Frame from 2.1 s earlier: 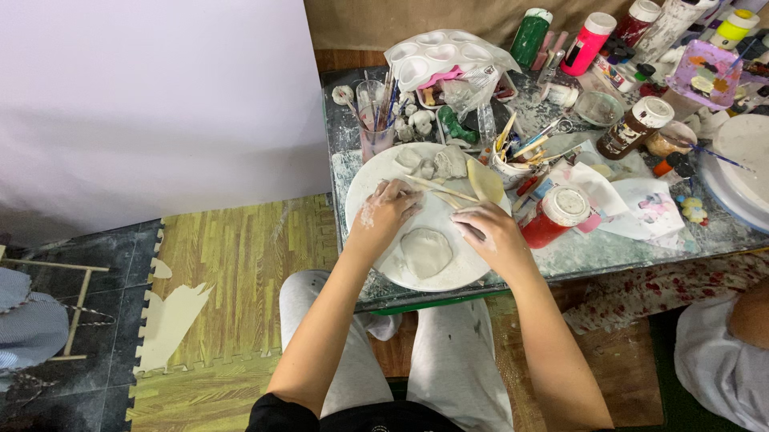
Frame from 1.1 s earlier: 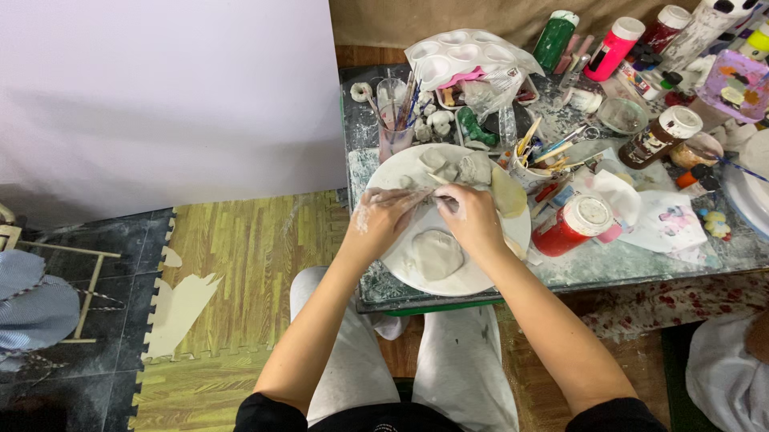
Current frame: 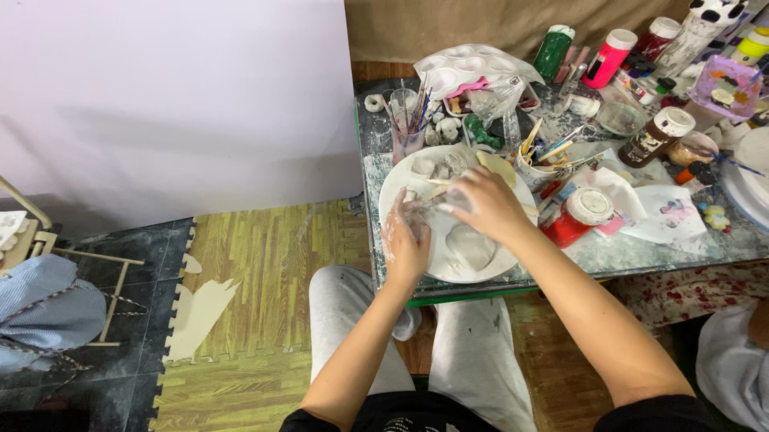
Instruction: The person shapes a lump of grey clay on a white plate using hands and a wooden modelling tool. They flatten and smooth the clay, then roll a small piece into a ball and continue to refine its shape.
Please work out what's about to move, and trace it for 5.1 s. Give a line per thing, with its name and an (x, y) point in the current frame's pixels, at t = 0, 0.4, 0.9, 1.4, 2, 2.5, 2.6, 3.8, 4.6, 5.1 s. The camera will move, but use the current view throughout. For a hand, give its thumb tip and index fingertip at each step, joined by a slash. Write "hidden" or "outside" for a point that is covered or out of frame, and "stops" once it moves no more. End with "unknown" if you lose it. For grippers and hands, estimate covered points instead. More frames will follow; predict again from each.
small grey clay piece: (417, 223) (412, 223) (411, 224) (413, 234) (415, 247) hidden hidden (424, 232) (401, 224) (388, 220)
left hand: (426, 222)/(402, 179) (426, 218)/(400, 181) (424, 217)/(395, 183) (401, 227)/(410, 208) (391, 220)/(390, 194) (421, 293)/(436, 217) (427, 300)/(444, 225) (401, 206)/(421, 186) (432, 199)/(430, 186) (369, 200)/(371, 186)
right hand: (437, 211)/(448, 192) (441, 202)/(436, 189) (432, 202)/(438, 194) (418, 261)/(419, 244) (423, 260)/(436, 211) (438, 241)/(444, 191) (446, 239)/(445, 191) (493, 199)/(456, 181) (493, 177)/(475, 145) (415, 145)/(435, 109)

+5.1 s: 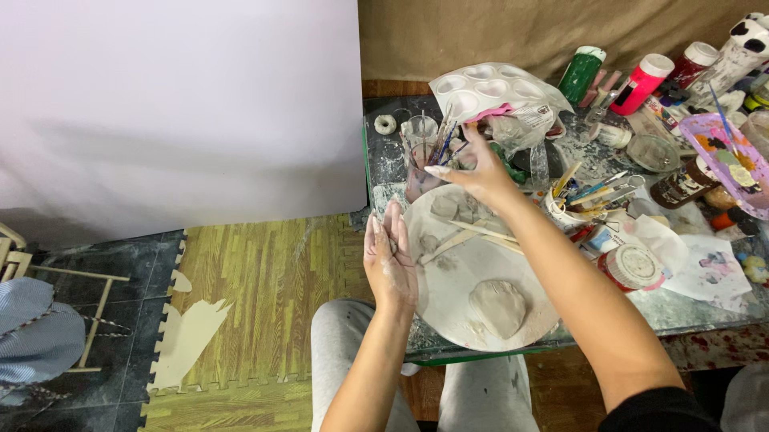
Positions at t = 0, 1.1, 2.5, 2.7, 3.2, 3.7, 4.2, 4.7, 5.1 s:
small grey clay piece: (394, 247) (389, 244) (403, 234) (411, 238) (431, 249) (450, 265) (421, 269) (464, 302) hidden
yellow sponge: hidden (516, 210) (447, 151) (424, 224) (483, 233) (507, 250) (502, 250) (549, 273) (549, 273)
left hand: (375, 227)/(376, 209) (368, 225)/(376, 204) (375, 220)/(390, 191) (386, 222)/(410, 190) (412, 228)/(427, 205) (446, 249)/(431, 206) (417, 255)/(388, 216) (463, 291)/(448, 222) (447, 340)/(482, 261)
right hand: (428, 169)/(450, 130) (525, 236)/(533, 218) (460, 152)/(460, 139) (431, 244)/(427, 242) (512, 250)/(521, 240) (535, 266)/(530, 234) (509, 281)/(508, 256) (499, 290)/(506, 235) (502, 287)/(501, 230)

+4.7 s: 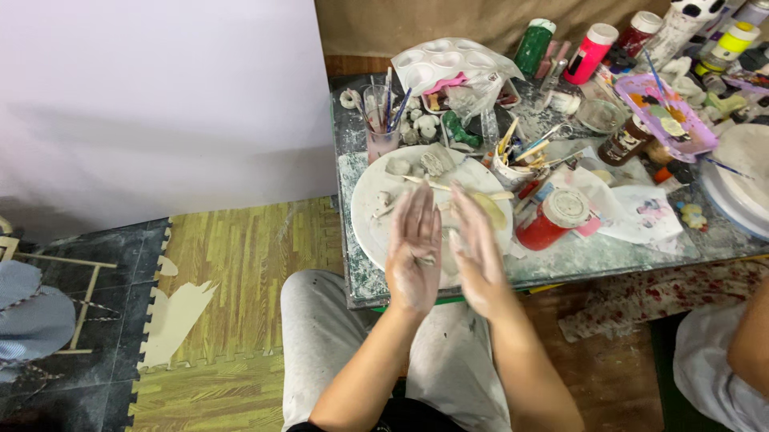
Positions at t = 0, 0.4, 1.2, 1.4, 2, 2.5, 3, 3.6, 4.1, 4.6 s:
small grey clay piece: (427, 259) hidden hidden hidden hidden (397, 306) (406, 300) (415, 294) (417, 299) (418, 305)
left hand: (425, 249)/(410, 187) (404, 287)/(440, 219) (469, 359)/(478, 252) (479, 360)/(465, 238) (392, 291)/(395, 210) (321, 288)/(389, 213) (372, 255)/(400, 208) (396, 238)/(411, 201) (389, 239)/(419, 209) (423, 268)/(452, 244)
right hand: (456, 245)/(462, 194) (454, 237)/(457, 190) (509, 227)/(445, 222) (510, 214)/(454, 230) (421, 268)/(406, 217) (397, 317)/(386, 252) (394, 289)/(389, 265) (411, 287)/(405, 262) (417, 283)/(406, 259) (409, 318)/(394, 254)

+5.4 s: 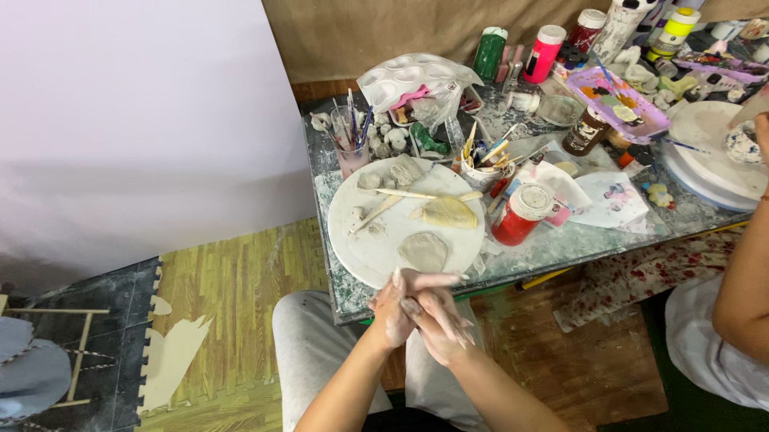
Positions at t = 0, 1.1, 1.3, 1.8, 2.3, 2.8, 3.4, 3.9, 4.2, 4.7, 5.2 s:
left hand: (396, 277)/(455, 281) (402, 299)/(428, 231) (411, 268)/(427, 221) (364, 251)/(392, 210) (373, 244)/(411, 211) (413, 249)/(445, 219) (400, 263)/(424, 212) (373, 231)/(412, 206) (373, 240)/(436, 219) (377, 240)/(408, 203) (403, 239)/(411, 199)
right hand: (404, 301)/(397, 288) (439, 315)/(460, 248) (430, 314)/(442, 246) (404, 320)/(393, 230) (415, 279)/(429, 229) (407, 307)/(420, 224) (409, 298)/(423, 221) (395, 314)/(409, 232) (398, 289)/(408, 232) (405, 303)/(426, 235) (400, 333)/(404, 236)

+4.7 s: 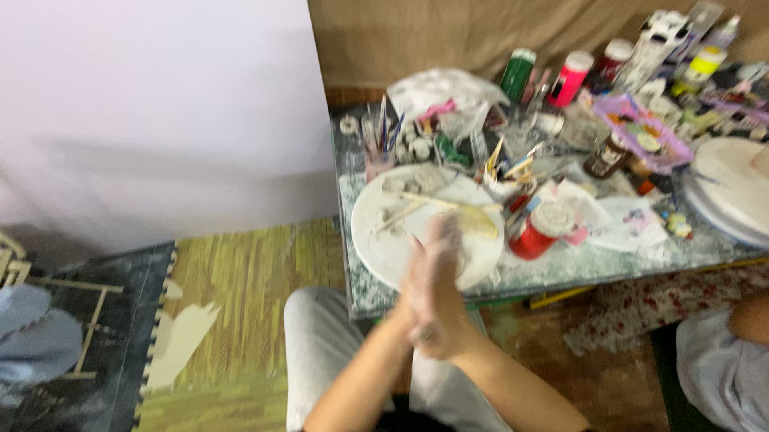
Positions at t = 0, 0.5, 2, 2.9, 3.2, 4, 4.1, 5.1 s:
small grey clay piece: hidden hidden (441, 281) (451, 315) (446, 317) (450, 310) (450, 311) (447, 317)
left hand: (394, 243)/(426, 210) (421, 244)/(430, 206) (409, 261)/(423, 221) (445, 330)/(453, 296) (447, 332)/(446, 301) (445, 314)/(449, 294) (446, 316)/(448, 298) (444, 322)/(458, 300)
right hand: (419, 306)/(446, 241) (411, 335)/(422, 241) (439, 295)/(447, 271) (455, 315)/(441, 306) (447, 312)/(435, 306) (445, 314)/(439, 302) (445, 315)/(442, 303) (447, 322)/(442, 312)

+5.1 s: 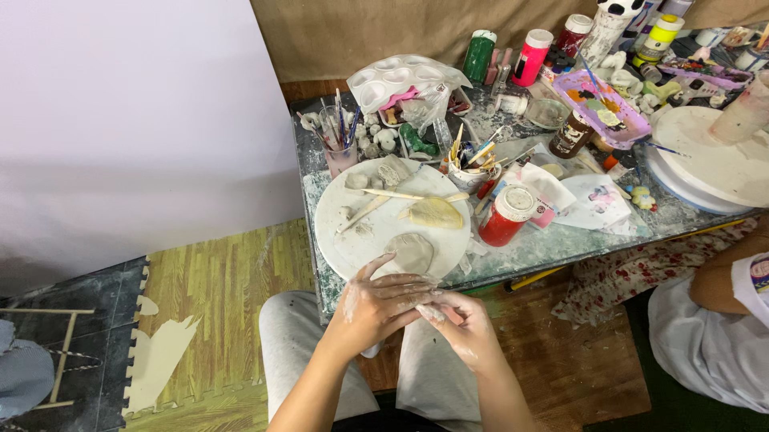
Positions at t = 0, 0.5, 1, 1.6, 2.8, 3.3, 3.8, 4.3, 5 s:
left hand: (422, 315)/(434, 292) (428, 316)/(436, 288) (431, 320)/(442, 282) (419, 325)/(438, 289) (429, 319)/(442, 287) (435, 322)/(439, 295) (438, 320)/(445, 288) (434, 310)/(436, 286) (330, 244)/(350, 217)
right hand: (428, 314)/(423, 304) (425, 312)/(419, 304) (430, 311)/(424, 300) (425, 324)/(421, 305) (433, 316)/(420, 305) (444, 307)/(432, 299) (439, 312)/(435, 297) (440, 309)/(437, 291) (365, 267)/(352, 253)

